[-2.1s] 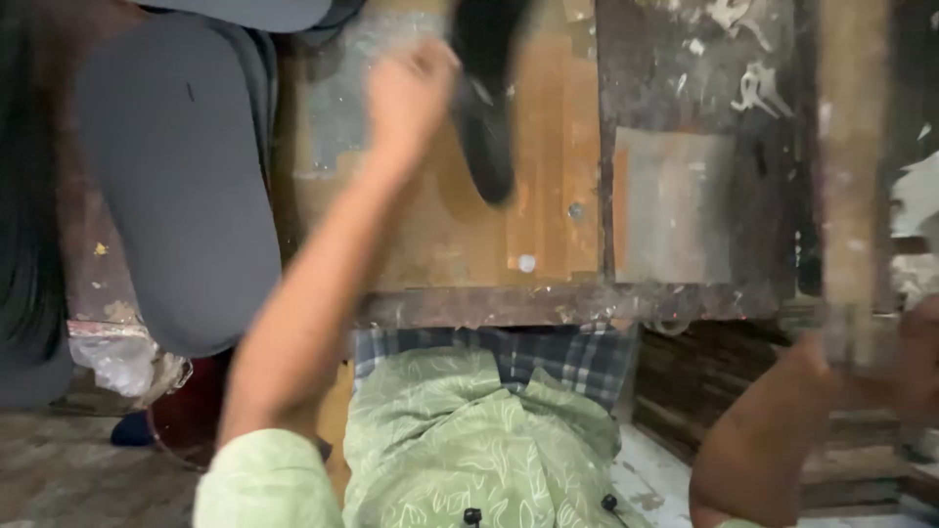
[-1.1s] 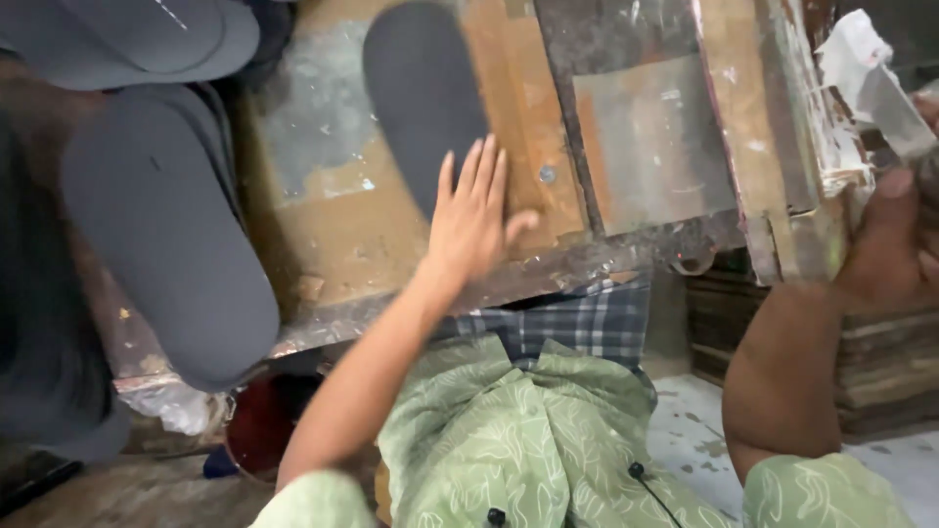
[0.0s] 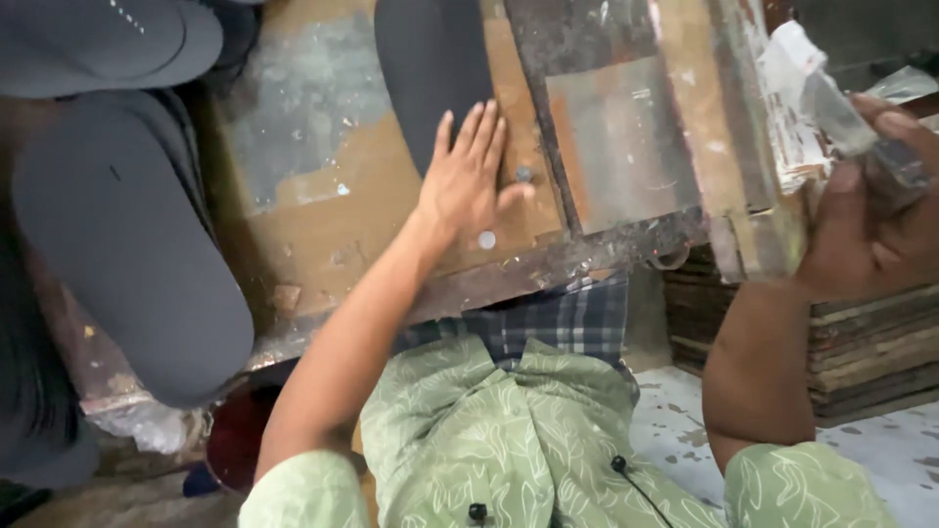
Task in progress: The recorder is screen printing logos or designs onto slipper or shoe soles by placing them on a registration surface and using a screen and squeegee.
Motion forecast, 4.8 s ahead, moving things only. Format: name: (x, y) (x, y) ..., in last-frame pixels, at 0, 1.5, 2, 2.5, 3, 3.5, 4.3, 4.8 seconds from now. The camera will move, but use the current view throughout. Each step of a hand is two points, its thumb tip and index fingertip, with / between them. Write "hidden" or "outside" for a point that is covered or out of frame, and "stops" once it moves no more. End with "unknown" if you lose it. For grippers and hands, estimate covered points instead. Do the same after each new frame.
wooden screen printing frame: (734, 110) (731, 126) (673, 108) (558, 98) (553, 104) (628, 104) (687, 120) (718, 128)
ink-covered squeegee: (839, 117) (842, 121) (734, 131) (487, 187) (466, 222) (692, 153) (773, 132) (819, 120)
dark gray slipper sole: (437, 81) (446, 109) (442, 106) (442, 106) (442, 106) (442, 106) hidden hidden
dark gray slipper sole: (132, 249) (132, 249) (132, 249) (132, 249) (132, 249) (132, 249) (132, 249) (429, 116)
left hand: (534, 198)/(501, 125) (499, 216)/(508, 178) (499, 245)/(494, 182) (430, 237)/(388, 206) (425, 243)/(389, 203) (394, 127)/(378, 110) (259, 276)/(143, 253) (521, 222)/(487, 161)
right hand: (851, 165)/(884, 128) (852, 164)/(888, 123) (744, 176)/(753, 145) (502, 204)/(479, 189) (490, 253)/(462, 237) (713, 201)/(719, 175) unknown

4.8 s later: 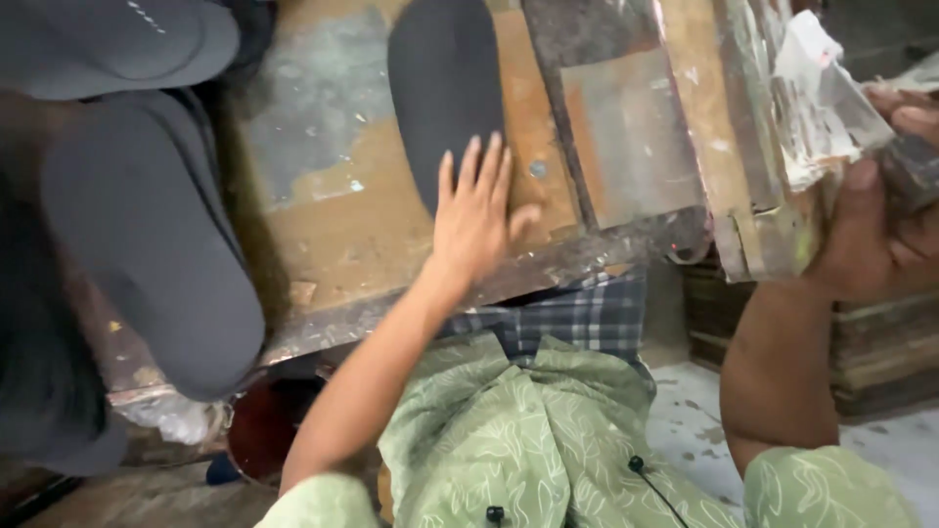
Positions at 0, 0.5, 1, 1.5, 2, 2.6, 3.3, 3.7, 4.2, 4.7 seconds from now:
wooden screen printing frame: (741, 110) (744, 116) (582, 83) (576, 79) (614, 81) (687, 87) (770, 94) (746, 109) (701, 113) (595, 87)
ink-covered squeegee: (848, 100) (852, 103) (522, 219) (478, 174) (626, 166) (726, 128) (860, 78) (860, 110) (784, 121) (521, 200)
dark gray slipper sole: (446, 103) (472, 118) (458, 111) (441, 101) (415, 88) (332, 55) (245, 20) stops
dark gray slipper sole: (153, 246) (153, 246) (153, 246) (153, 246) (153, 246) (153, 246) (306, 186) (463, 65) (472, 107) hidden
left hand: (536, 210)/(502, 148) (573, 258)/(543, 190) (445, 217)/(403, 187) (437, 229)/(406, 196) (443, 182)/(433, 134) unknown
right hand: (871, 156)/(907, 116) (874, 157)/(910, 116) (546, 240)/(519, 216) (494, 198)/(471, 181) (653, 198)/(637, 178) unknown

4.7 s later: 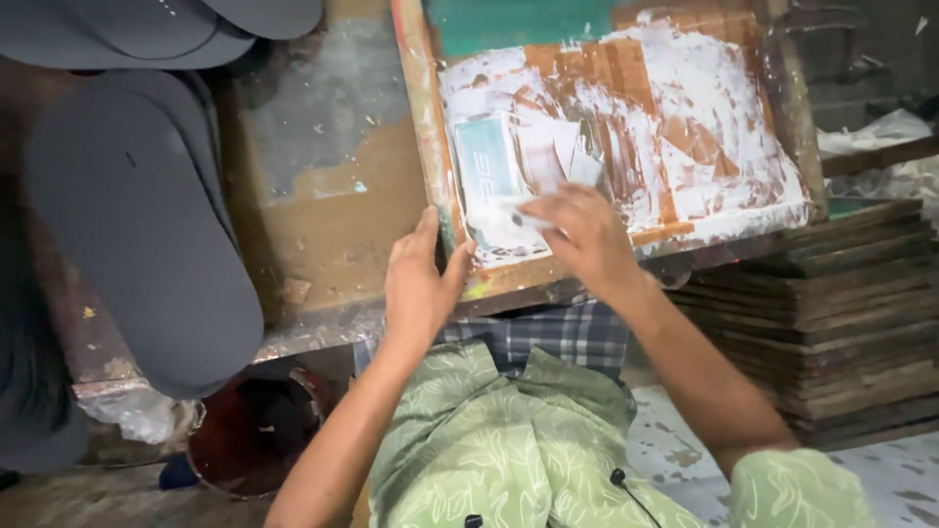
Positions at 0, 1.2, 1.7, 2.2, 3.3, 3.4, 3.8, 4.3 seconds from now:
wooden screen printing frame: (607, 114) (728, 122) (737, 127) (744, 132) (767, 144) (764, 138) (631, 126) (607, 114)
ink-covered squeegee: (531, 214) (834, 161) (834, 142) (834, 126) (864, 139) (865, 138) (587, 168) (536, 236)
dark gray slipper sole: (144, 238) (144, 238) (144, 238) (331, 186) (497, 113) (498, 115) hidden hidden
left hand: (469, 248)/(426, 209) (439, 122)/(421, 114) (156, 141)/(33, 100) (441, 278)/(425, 236) (578, 264)/(552, 189) (579, 288)/(560, 213) (470, 234)/(456, 205) (466, 236)/(429, 209)
right hand: (548, 229)/(528, 206) (844, 218)/(876, 194) unknown

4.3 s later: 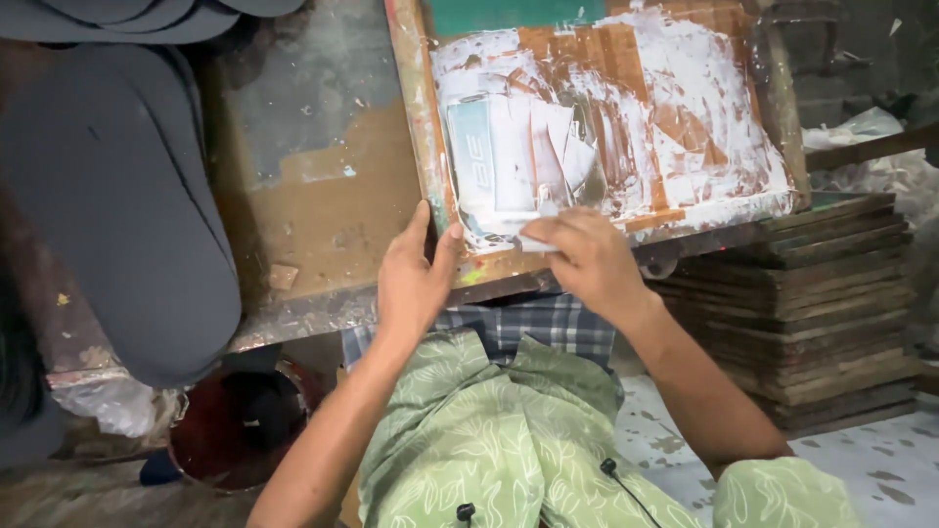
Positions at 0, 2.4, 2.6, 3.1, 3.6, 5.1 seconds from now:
wooden screen printing frame: (599, 110) (769, 131) (759, 142) (753, 152) (598, 107) hidden
ink-covered squeegee: (528, 232) (842, 111) (853, 136) (846, 140) (534, 232) hidden
dark gray slipper sole: (117, 217) (305, 178) (441, 93) (480, 127) hidden (472, 69)
left hand: (458, 231)/(419, 205) (402, 275)/(396, 235) (545, 204)/(511, 140) (577, 285)/(553, 216) (457, 230)/(416, 198) (420, 64)/(416, 64)
right hand: (551, 246)/(531, 222) (887, 190)/(888, 159) (868, 190)/(898, 157) (873, 196)/(886, 152) (556, 252)/(533, 229) unknown

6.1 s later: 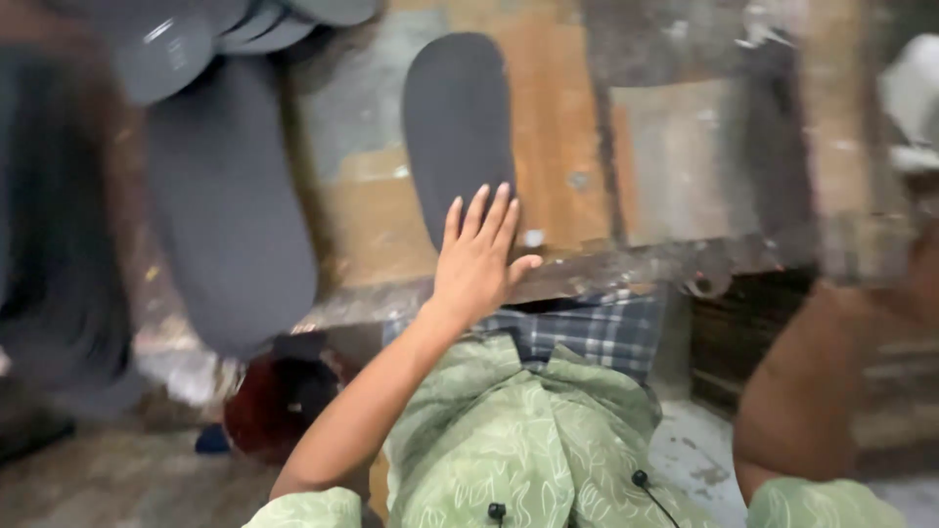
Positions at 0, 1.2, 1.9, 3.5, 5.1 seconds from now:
wooden screen printing frame: (858, 132) (694, 127) (818, 180) (632, 112) hidden
ink-covered squeegee: (917, 103) (680, 208) outside (524, 199) hidden
dark gray slipper sole: (459, 144) (496, 107) (522, 124) hidden hidden
dark gray slipper sole: (229, 205) (229, 205) (229, 205) (229, 205) (254, 200)
left hand: (536, 258)/(511, 200) (543, 226)/(524, 170) (565, 209)/(566, 126) (488, 241)/(452, 198) (332, 280)/(299, 244)
right hand: outside/(935, 184) (701, 226)/(694, 204) outside (537, 221)/(517, 202) unknown

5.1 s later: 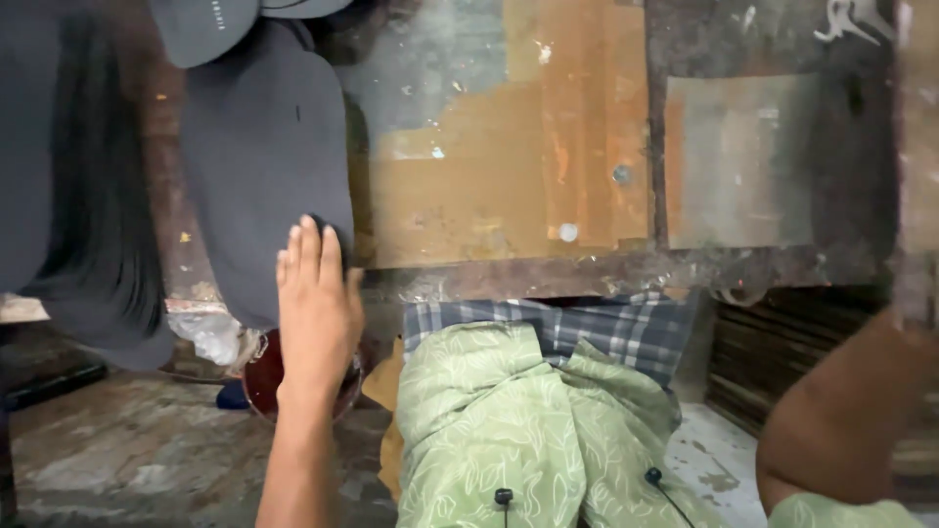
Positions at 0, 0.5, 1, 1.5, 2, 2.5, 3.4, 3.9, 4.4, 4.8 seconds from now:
wooden screen printing frame: hidden hidden (885, 183) (893, 185) (700, 119) (693, 120) (811, 119) (827, 143) (843, 166) (855, 184)
ink-covered squeegee: hidden hidden outside outside (618, 229) (568, 125) (922, 179) outside outside outside
dark gray slipper sole: (279, 176) (546, 64) (544, 110) (554, 108) hidden hidden (545, 100) hidden hidden hidden
dark gray slipper sole: hidden (242, 186) (242, 186) (242, 186) (242, 186) (242, 186) (242, 186) (242, 186) (338, 156) (552, 78)
left hand: (353, 264)/(322, 226) (632, 181)/(608, 112) (624, 249)/(609, 179) (611, 280)/(610, 202) (539, 221)/(514, 178) (522, 242)/(488, 196) (507, 90)/(480, 75) unknown

